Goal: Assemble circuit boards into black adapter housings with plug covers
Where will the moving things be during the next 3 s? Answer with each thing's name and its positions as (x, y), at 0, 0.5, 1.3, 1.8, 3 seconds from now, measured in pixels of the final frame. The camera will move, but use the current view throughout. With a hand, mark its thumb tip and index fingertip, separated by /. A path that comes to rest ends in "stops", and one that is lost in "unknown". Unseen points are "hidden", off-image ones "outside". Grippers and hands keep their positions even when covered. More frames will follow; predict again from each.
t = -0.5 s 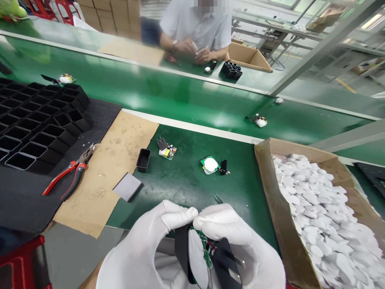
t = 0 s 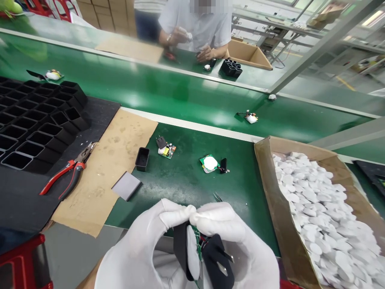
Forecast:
black adapter housing: (182, 250) (184, 253) (180, 248) (151, 225) (209, 248)
green circuit board with white pad and wired plug cover: (199, 253) (195, 254) (190, 251) (172, 221) (273, 265)
left hand: (182, 261)/(191, 214) (181, 265)/(194, 218) (186, 264)/(190, 223) (138, 233)/(169, 207) (214, 268)/(210, 213)
right hand: (201, 265)/(198, 221) (180, 279)/(193, 228) (188, 267)/(190, 234) (152, 251)/(162, 204) outside/(250, 224)

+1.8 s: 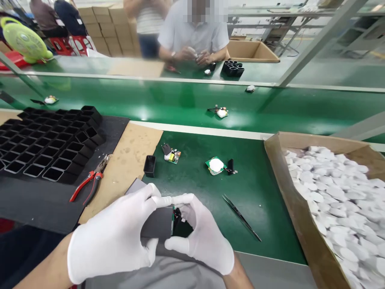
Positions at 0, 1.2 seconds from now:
black adapter housing: (158, 225) (212, 246)
green circuit board with white pad and wired plug cover: (178, 222) (275, 261)
left hand: (147, 233)/(173, 208) (219, 266)/(212, 212)
right hand: (160, 249)/(168, 206) outside/(252, 222)

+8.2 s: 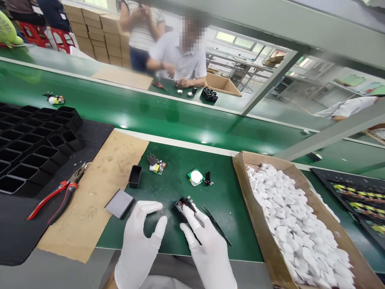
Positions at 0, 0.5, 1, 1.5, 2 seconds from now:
black adapter housing: (183, 210) (182, 209) (178, 214) (177, 212) (194, 215)
left hand: (158, 214)/(160, 208) (169, 221)/(175, 201) (157, 209)/(159, 201) stops
right hand: (187, 221)/(181, 205) (186, 219)/(182, 206) (184, 224)/(180, 212) (182, 222)/(175, 211) (190, 225)/(182, 207)

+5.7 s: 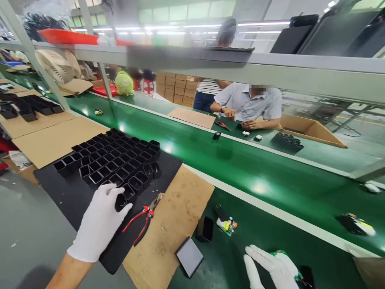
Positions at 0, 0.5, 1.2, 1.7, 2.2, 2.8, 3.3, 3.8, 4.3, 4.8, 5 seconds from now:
black adapter housing: (122, 200) (160, 242) outside outside outside outside outside outside outside outside outside
green circuit board with white pad and wired plug cover: (226, 224) (229, 228) outside outside outside outside outside outside outside outside outside

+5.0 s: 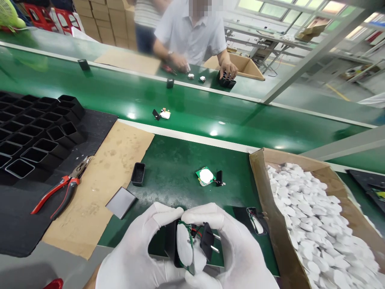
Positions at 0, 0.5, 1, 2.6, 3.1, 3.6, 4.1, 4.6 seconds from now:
black adapter housing: (172, 242) (170, 241) (171, 238) hidden hidden (181, 260) (183, 271) (180, 266)
green circuit board with white pad and wired plug cover: (188, 245) (186, 244) (184, 238) hidden hidden outside outside outside
left hand: (188, 257)/(183, 213) (191, 261)/(182, 214) (203, 273)/(190, 222) unknown
right hand: (181, 264)/(190, 220) (182, 265)/(184, 222) (178, 254)/(178, 216) unknown

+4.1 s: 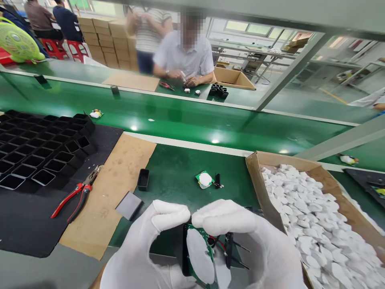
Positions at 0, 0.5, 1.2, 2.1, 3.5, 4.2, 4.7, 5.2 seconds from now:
black adapter housing: (183, 249) (181, 247) (178, 244) (177, 242) (183, 239) (182, 229) (190, 215) (189, 216)
green circuit board with white pad and wired plug cover: (203, 255) (199, 254) (193, 250) (191, 246) (188, 238) (188, 227) (194, 211) (200, 199)
left hand: (194, 257)/(188, 217) (196, 259)/(185, 217) (197, 258)/(186, 217) (191, 254)/(182, 215) (199, 257)/(189, 215) (189, 235)/(178, 208) (175, 231)/(166, 210) (174, 233)/(169, 208)
right hand: (188, 266)/(204, 230) (189, 272)/(198, 231) (199, 269)/(195, 227) (200, 267)/(193, 223) (179, 266)/(180, 209) (189, 247)/(193, 233) (201, 214)/(194, 204) (195, 219)/(194, 209)

